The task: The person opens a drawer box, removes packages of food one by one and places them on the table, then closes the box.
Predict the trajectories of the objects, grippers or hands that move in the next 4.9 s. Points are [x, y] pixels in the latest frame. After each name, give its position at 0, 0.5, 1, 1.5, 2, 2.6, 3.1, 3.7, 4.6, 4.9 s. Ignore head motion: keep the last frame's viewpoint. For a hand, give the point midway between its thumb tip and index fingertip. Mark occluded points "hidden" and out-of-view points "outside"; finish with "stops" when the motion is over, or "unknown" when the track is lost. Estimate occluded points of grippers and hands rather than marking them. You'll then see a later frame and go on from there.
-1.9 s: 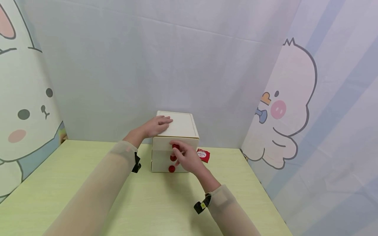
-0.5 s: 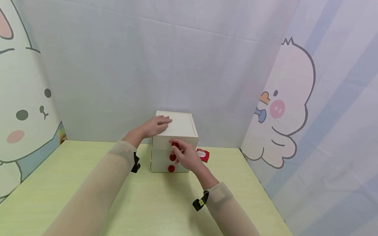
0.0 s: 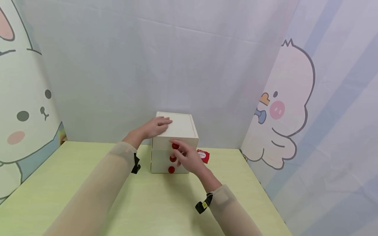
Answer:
white middle drawer with red knob: [172, 157] [172, 157] [173, 157] [173, 158] [173, 161] [173, 164] [173, 166] [174, 169] [173, 172] [173, 174]
right hand: [170, 149] [170, 163] [168, 162] [168, 164] [168, 167] [168, 170] [168, 173] [168, 175] [169, 180] [169, 181]

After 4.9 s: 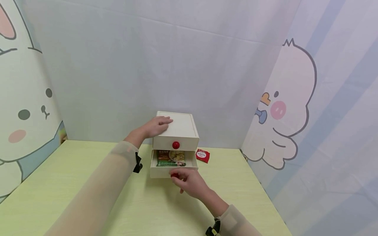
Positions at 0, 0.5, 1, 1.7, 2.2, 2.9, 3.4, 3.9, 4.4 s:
white middle drawer with red knob: [174, 173] [174, 174] [174, 176] [174, 178] [174, 180] [174, 182] [174, 185] [174, 188] [174, 191]
right hand: [169, 180] [169, 183] [169, 185] [169, 187] [169, 189] [169, 192] [169, 196] [169, 199] [170, 202]

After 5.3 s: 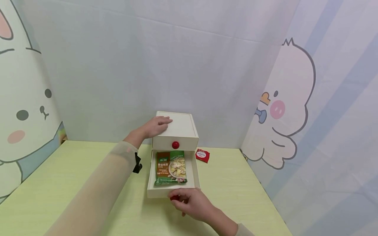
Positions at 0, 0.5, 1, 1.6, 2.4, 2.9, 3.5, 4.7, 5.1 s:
right hand: [169, 206] [169, 207] [170, 214] [173, 188] [169, 172] [171, 172] [172, 175] [175, 178] [182, 174]

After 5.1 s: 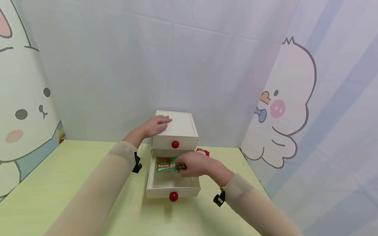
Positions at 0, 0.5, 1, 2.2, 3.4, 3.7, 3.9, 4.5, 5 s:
green and brown soup packet: [171, 165] [176, 165] [184, 165] [225, 156] [225, 172] [224, 171] [223, 167] [222, 160] [221, 157]
right hand: [182, 173] [188, 168] [198, 166] [237, 158] [233, 181] [227, 179] [225, 175] [223, 167] [222, 163]

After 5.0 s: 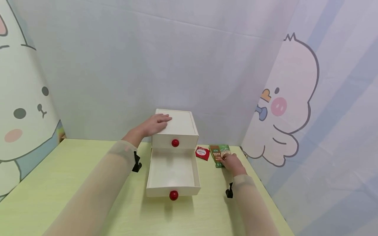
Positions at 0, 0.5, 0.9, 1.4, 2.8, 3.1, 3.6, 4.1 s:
right hand: [222, 162] [222, 161] [224, 156] [219, 153] [178, 187] [173, 198] [170, 206] [169, 204]

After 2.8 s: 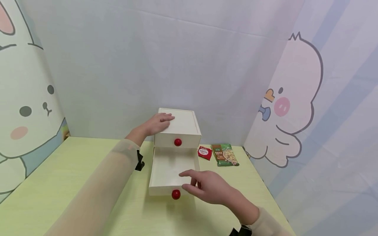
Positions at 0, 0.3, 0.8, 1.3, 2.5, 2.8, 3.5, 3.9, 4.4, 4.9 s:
white middle drawer with red knob: [175, 191] [175, 191] [175, 191] [176, 191] [175, 184] [175, 181] [175, 175] [175, 170] [175, 166] [175, 160]
right hand: [180, 186] [174, 197] [171, 205] [171, 203] [170, 192] [170, 189] [169, 183] [169, 178] [170, 173] [170, 167]

